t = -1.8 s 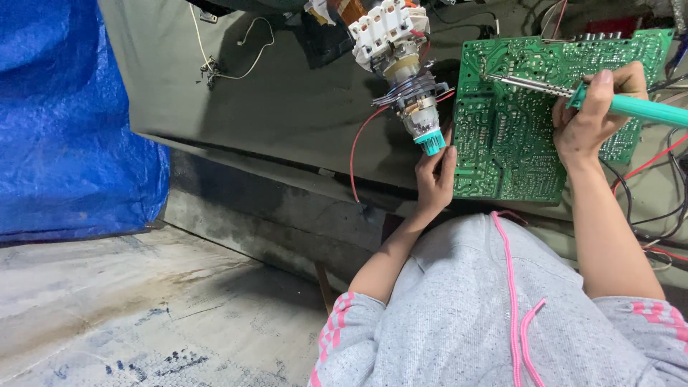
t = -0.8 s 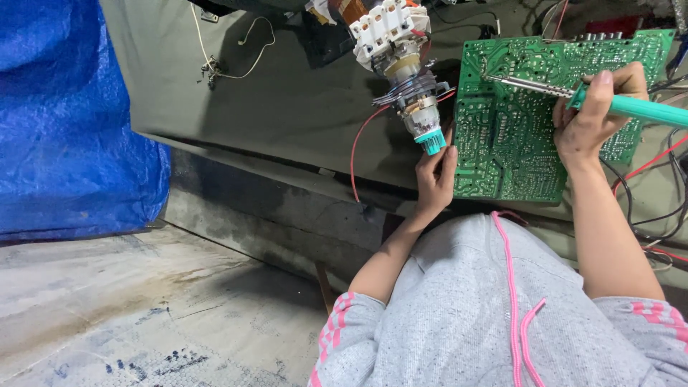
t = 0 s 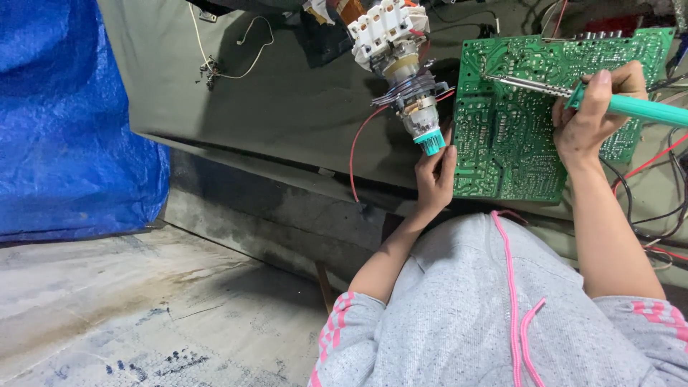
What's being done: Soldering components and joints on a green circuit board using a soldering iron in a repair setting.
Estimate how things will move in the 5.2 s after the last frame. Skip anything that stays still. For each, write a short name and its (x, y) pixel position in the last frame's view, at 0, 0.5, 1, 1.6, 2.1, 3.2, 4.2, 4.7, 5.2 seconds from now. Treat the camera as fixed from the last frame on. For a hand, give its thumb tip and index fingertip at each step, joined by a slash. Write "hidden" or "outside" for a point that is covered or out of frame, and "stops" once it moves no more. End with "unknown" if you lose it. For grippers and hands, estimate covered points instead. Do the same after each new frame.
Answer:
teal-handled soldering iron: (585, 98) (585, 97) (588, 96) (598, 93) (598, 93) (598, 91) (600, 88) stops
right hand: (603, 74)/(600, 94) (604, 74)/(600, 96) (606, 72)/(602, 89) (625, 73)/(613, 89) (625, 74)/(614, 89) (627, 71)/(614, 88) (628, 65)/(614, 87) stops

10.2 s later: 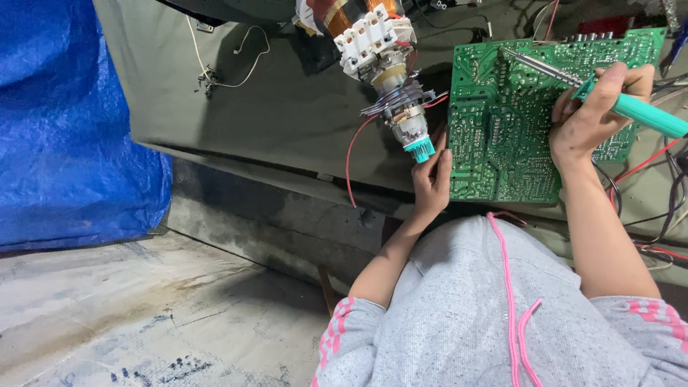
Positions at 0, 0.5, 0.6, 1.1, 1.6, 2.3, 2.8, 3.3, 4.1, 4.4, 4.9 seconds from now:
left hand: (447, 156)/(447, 133) (447, 156)/(446, 133) (447, 156)/(447, 133) (446, 156)/(445, 132) (447, 154)/(446, 130) (449, 150)/(448, 126) (450, 148)/(451, 125) stops

